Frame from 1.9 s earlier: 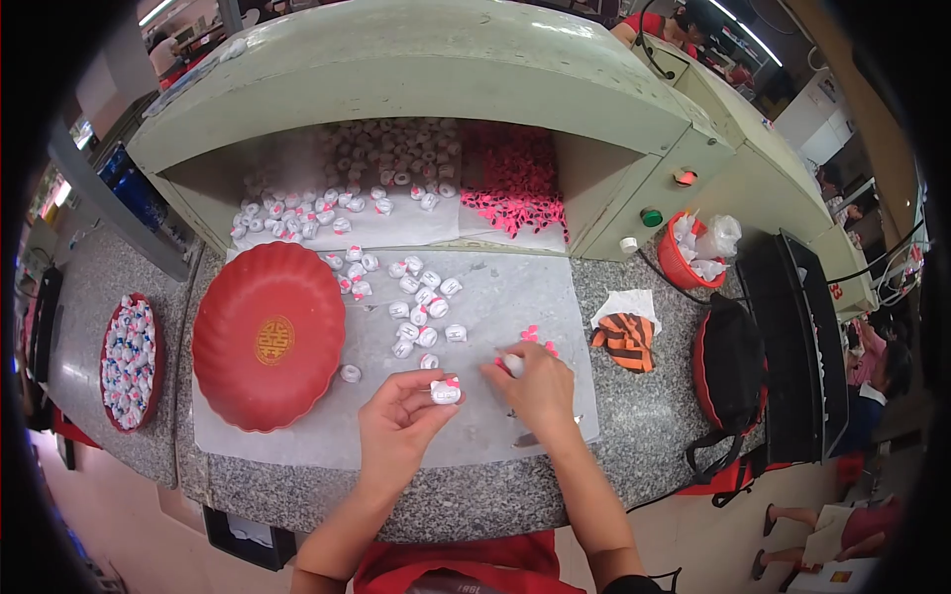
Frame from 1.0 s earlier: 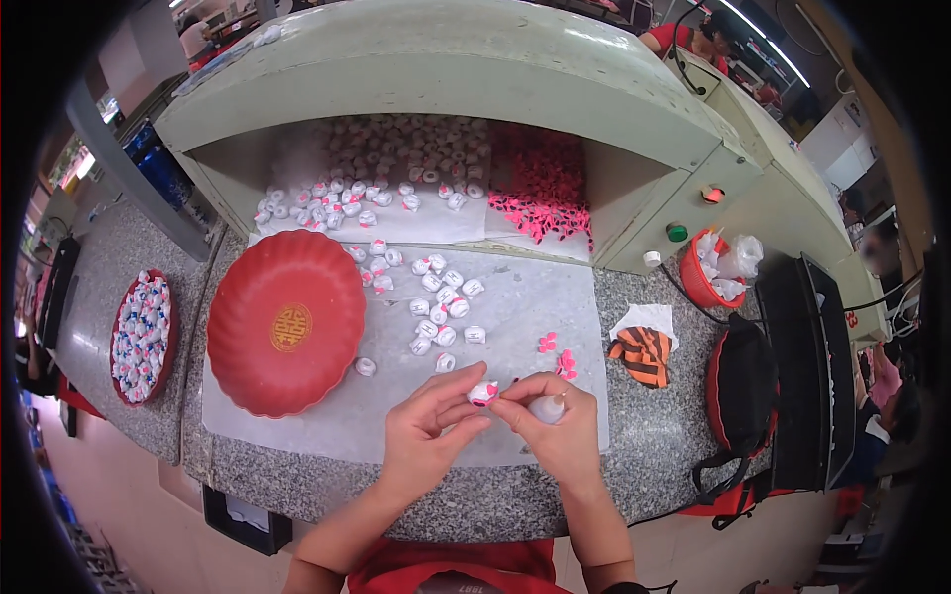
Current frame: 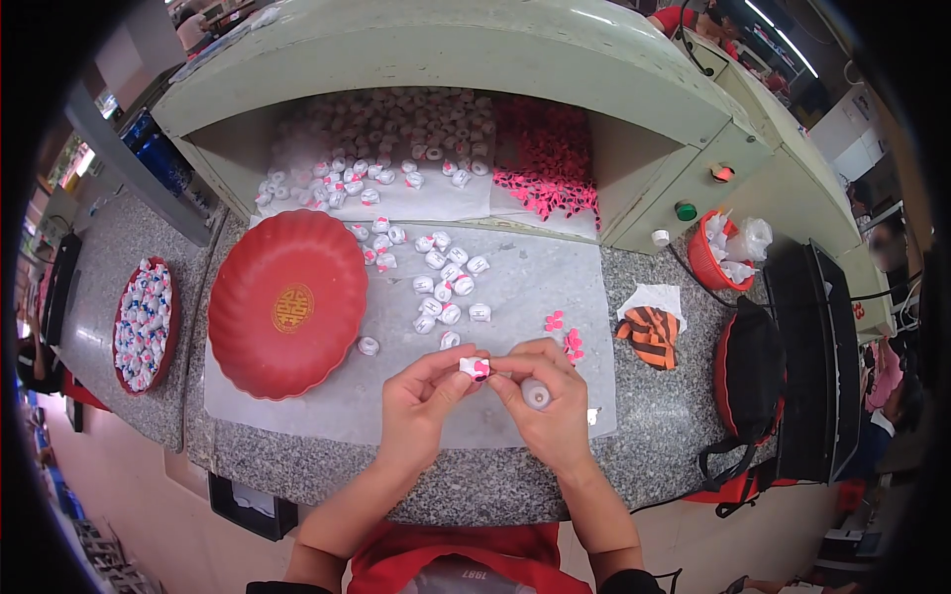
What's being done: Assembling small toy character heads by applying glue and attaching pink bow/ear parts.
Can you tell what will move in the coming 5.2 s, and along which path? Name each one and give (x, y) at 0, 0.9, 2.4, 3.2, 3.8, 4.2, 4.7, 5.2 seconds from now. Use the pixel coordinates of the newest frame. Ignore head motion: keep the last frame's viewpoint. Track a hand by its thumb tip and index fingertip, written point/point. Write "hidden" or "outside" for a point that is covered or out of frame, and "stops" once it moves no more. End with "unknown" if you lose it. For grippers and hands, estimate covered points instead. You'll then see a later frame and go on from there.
white toy head with pink bow: (474, 367) (484, 381) (278, 321) stops
red plastic bowl: (144, 325) (144, 325) (144, 325) (158, 338) (156, 347) (150, 338) (156, 337) (171, 350)
heap of white, blue and pink figurines: (144, 325) (144, 325) (144, 325) (158, 337) (157, 347) (151, 338) (155, 337) (172, 350)
left hand: (468, 372)/(472, 351) (480, 399)/(474, 372) (161, 390)/(147, 392) (158, 401)/(150, 387) (160, 417)/(161, 406) (164, 404)/(155, 399) (147, 405)/(145, 397) (169, 421)/(169, 412)
right hand: (494, 380)/(498, 362) (490, 388)/(491, 372) (324, 89)/(331, 65) (332, 111)/(343, 104) (377, 118)/(389, 115) (663, 259)/(686, 256) (664, 245)/(654, 256) (365, 112)/(376, 102)

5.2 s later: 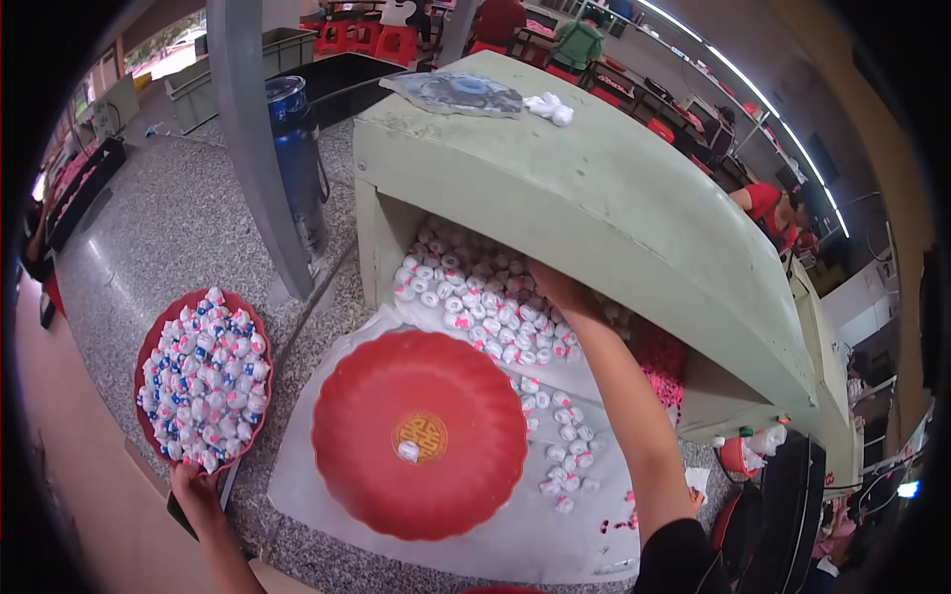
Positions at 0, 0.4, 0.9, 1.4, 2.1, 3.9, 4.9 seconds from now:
left hand: (187, 464)/(186, 449) (183, 475)/(187, 486) (196, 473)/(190, 450) (193, 383)/(202, 378) (335, 555)/(349, 549) (197, 462)/(198, 427) (196, 464)/(197, 424)
right hand: (535, 248)/(540, 236) (525, 233)/(530, 210) (531, 243)/(534, 214) (690, 398)/(690, 399) (735, 431)/(731, 436) (507, 246)/(512, 243) (458, 228)/(467, 207)

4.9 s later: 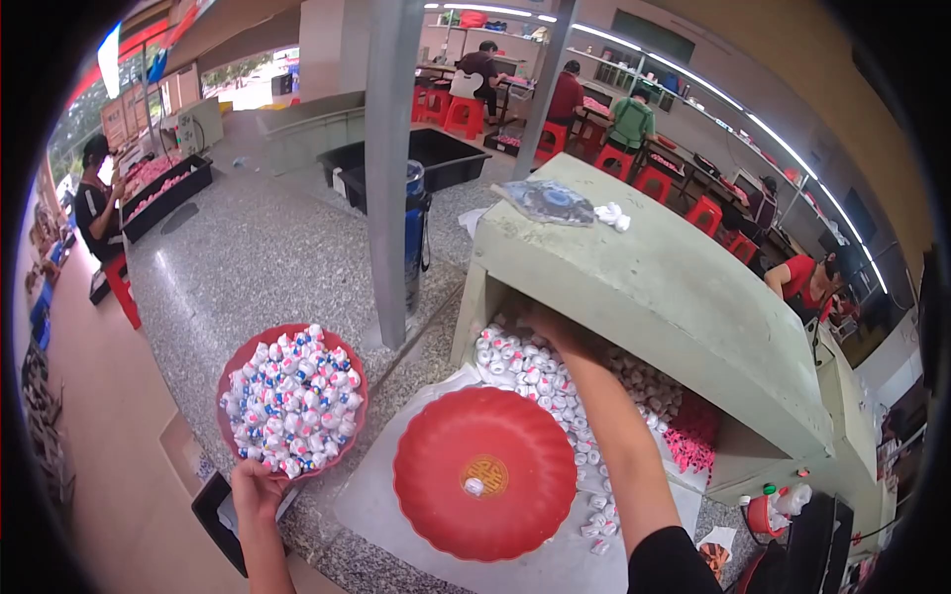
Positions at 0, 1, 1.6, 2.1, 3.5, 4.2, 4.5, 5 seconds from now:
red plastic bowl: (293, 401) (273, 416) (297, 394) (295, 366) (303, 394) (321, 422) (329, 417) (313, 424)
black rectangular plastic bin: (409, 163) (409, 163) (409, 163) (409, 163) (409, 163) (409, 163) (373, 159) (275, 241)
heap of white, blue and pink figurines: (293, 401) (275, 416) (297, 391) (291, 356) (314, 380) (345, 430) (354, 437) (325, 427)
left hand: (261, 468)/(267, 435) (252, 479)/(256, 458) (261, 458)/(268, 441) (256, 421)/(269, 399) (281, 444)/(288, 422) (361, 213)/(362, 191) (377, 218)/(365, 186) (251, 333)/(246, 320)
right hand: (528, 306)/(537, 287) (556, 340)/(558, 334) (543, 475)/(547, 460) outside/(392, 588) (382, 403)/(352, 402) (367, 459)/(343, 454) (355, 464)/(345, 457) (364, 448)/(364, 433)

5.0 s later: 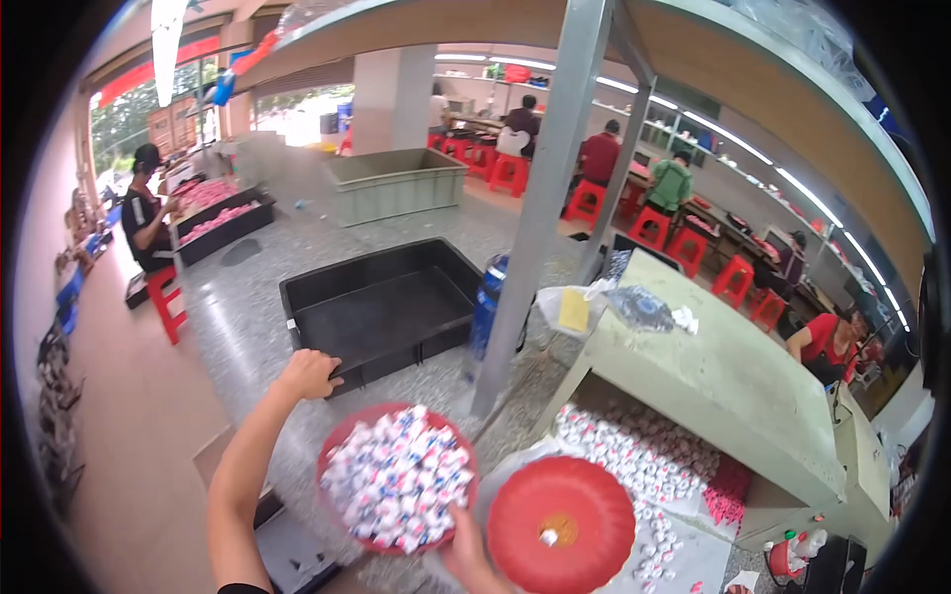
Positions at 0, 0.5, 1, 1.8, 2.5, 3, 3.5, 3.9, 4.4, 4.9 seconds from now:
red scalloped plate with gold emblem: (560, 526) (560, 526) (560, 526) (560, 526) (560, 526) (560, 526) (560, 526) (560, 526) (560, 526) (492, 502)
red plastic bowl: (398, 478) (435, 504) (414, 387) (297, 369) (891, 420) hidden hidden hidden (872, 439) (872, 439)
black rectangular plastic bin: (386, 312) (338, 355) (325, 398) (320, 410) (343, 396) (346, 385) (331, 379) stops
heap of white, blue and pink figurines: (398, 478) (438, 498) (417, 377) (322, 389) stops
left hand: (337, 387)/(330, 373) (288, 463)/(286, 445) (331, 517)/(327, 502) (324, 510)/(325, 497) (325, 510)/(294, 496) (298, 498)/(262, 494) (305, 467)/(266, 461) (330, 584)/(316, 569) outside (495, 590)/(498, 577)
right hand: (450, 502)/(445, 488) (495, 552)/(479, 523) (464, 404)/(455, 382) (330, 401)/(278, 366) (891, 472)/(892, 459) (889, 433)/(883, 425) unknown

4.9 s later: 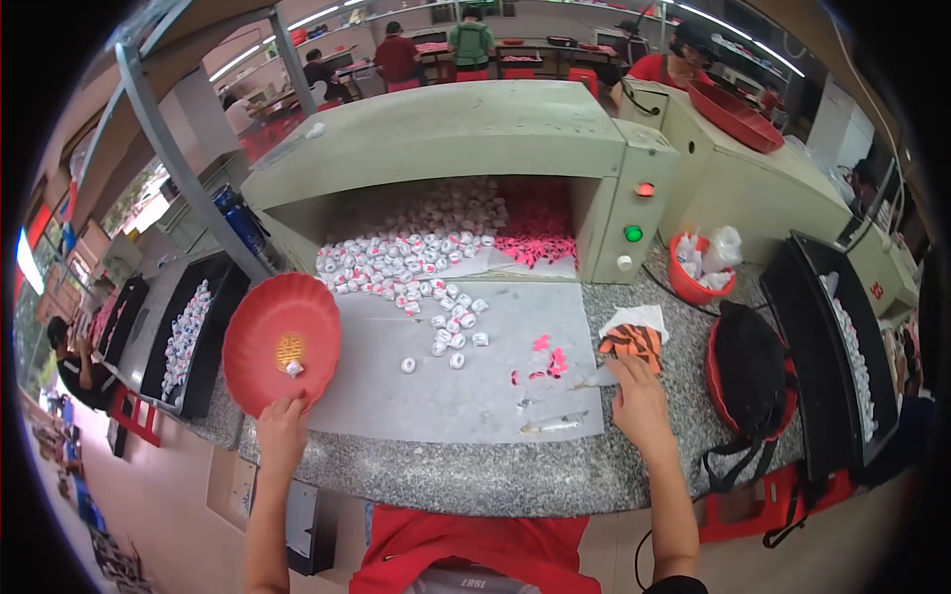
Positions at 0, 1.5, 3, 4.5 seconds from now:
small white glue bottle: (600, 377) (607, 345) hidden (606, 366)
bunch of white toy heads: (455, 324) (455, 324) (455, 324) (417, 293)
left hand: (309, 415)/(305, 401) (414, 330)/(392, 288) (430, 237)/(420, 224) (373, 283)/(338, 269)
right hand: (622, 388)/(615, 363) (597, 352)/(606, 335) (444, 223)/(454, 230) (426, 282)/(442, 279)

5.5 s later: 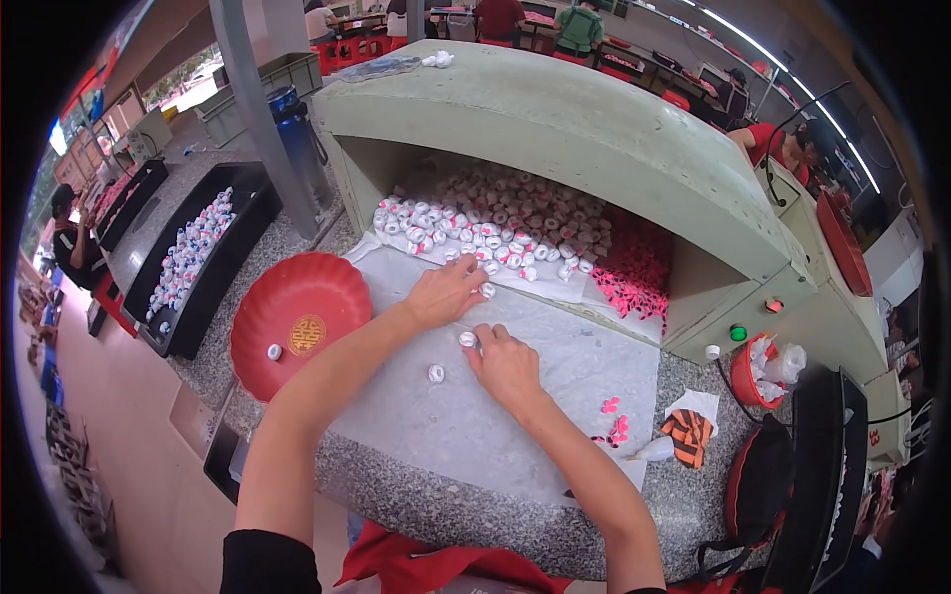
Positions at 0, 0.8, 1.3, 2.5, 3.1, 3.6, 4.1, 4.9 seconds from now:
small white glue bottle: (655, 448) (655, 448) (655, 448) (655, 448) (655, 448) (644, 434) (627, 414) (628, 467)
small white toy head: hidden (549, 434) (549, 434) hidden (514, 397) (545, 463) (579, 427) (538, 399)
left hand: (482, 299)/(481, 282) (482, 217)/(483, 196) (487, 227)/(481, 194) (529, 415)/(534, 394) (506, 409)/(513, 388) (501, 447)/(519, 433) (529, 416)/(544, 395) (527, 434)/(535, 394)
right hand: (469, 348)/(483, 338) (706, 373)/(721, 372) (701, 358)/(712, 364) (706, 338)/(717, 349) (692, 417)/(700, 411) (638, 458)/(639, 433) (616, 433)/(634, 400) (616, 471)/(634, 442)

